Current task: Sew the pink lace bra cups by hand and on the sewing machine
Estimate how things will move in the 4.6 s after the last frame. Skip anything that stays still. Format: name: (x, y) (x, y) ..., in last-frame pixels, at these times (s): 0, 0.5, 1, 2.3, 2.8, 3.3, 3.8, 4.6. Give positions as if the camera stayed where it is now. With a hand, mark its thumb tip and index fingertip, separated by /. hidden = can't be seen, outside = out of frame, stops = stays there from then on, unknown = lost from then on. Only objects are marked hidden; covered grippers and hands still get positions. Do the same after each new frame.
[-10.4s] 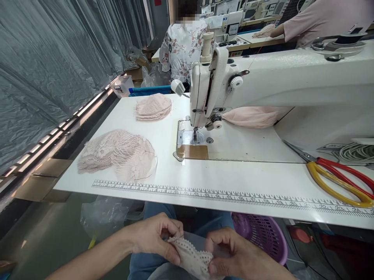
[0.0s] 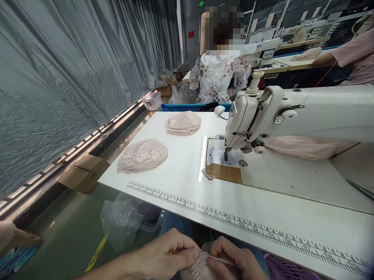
pink lace bra cup with mesh lining: (202, 268) (204, 269) (204, 276) outside outside outside outside outside
left hand: (203, 251)/(203, 279) (207, 262)/(198, 268) (199, 275)/outside (204, 270)/(202, 275) (195, 276)/(200, 274) (192, 273)/(195, 277) (195, 272)/(197, 276) outside/(194, 278)

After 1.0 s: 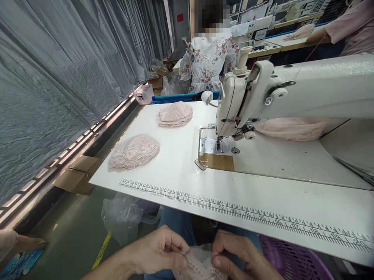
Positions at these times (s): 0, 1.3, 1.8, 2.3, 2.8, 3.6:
pink lace bra cup with mesh lining: (199, 264) (200, 269) (198, 274) (196, 276) (193, 275) (182, 279)
left hand: (192, 266)/(192, 275) (198, 259)/(198, 263) (190, 267)/(196, 262) (187, 264)/(191, 266) (190, 262)/(193, 265) (187, 271)/(190, 267)
right hand: (212, 254)/(217, 268) (204, 257)/(212, 273) (203, 272)/outside (207, 278)/outside (202, 273)/outside outside

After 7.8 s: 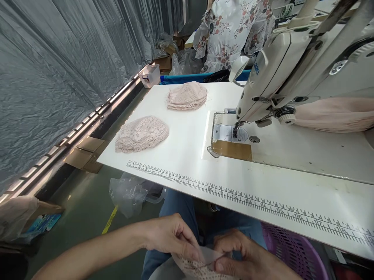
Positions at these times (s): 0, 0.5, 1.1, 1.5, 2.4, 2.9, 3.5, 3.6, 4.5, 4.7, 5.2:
pink lace bra cup with mesh lining: (203, 265) (203, 266) (198, 260) (204, 260) (176, 213) (190, 232) (195, 243) (194, 245) (197, 249) (197, 248) (198, 245)
left hand: (202, 261)/(204, 259) (193, 256)/(195, 256) (198, 250)/(199, 251) (193, 256)/(199, 253) (189, 194)/(188, 194) (184, 237)/(182, 201) (193, 241)/(192, 243) (192, 241)/(192, 244) (193, 257)/(194, 252) (193, 255)/(194, 252) (191, 256)/(191, 250)
right hand: (211, 269)/outside (217, 273)/outside (212, 266)/(225, 272) (214, 261)/(227, 270) unknown

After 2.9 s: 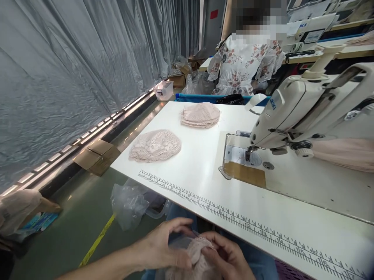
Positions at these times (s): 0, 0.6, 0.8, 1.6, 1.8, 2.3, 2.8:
pink lace bra cup with mesh lining: (197, 258) (203, 273) (201, 275) (204, 279) (204, 279) (206, 275) outside
left hand: (192, 263)/(189, 221) (201, 269)/(199, 272) (200, 269)/(199, 274) outside outside outside outside
right hand: (201, 248)/(196, 247) (211, 272)/outside (209, 274)/outside (203, 278)/outside (204, 278)/outside (207, 269)/(215, 276) (223, 270)/(227, 278)

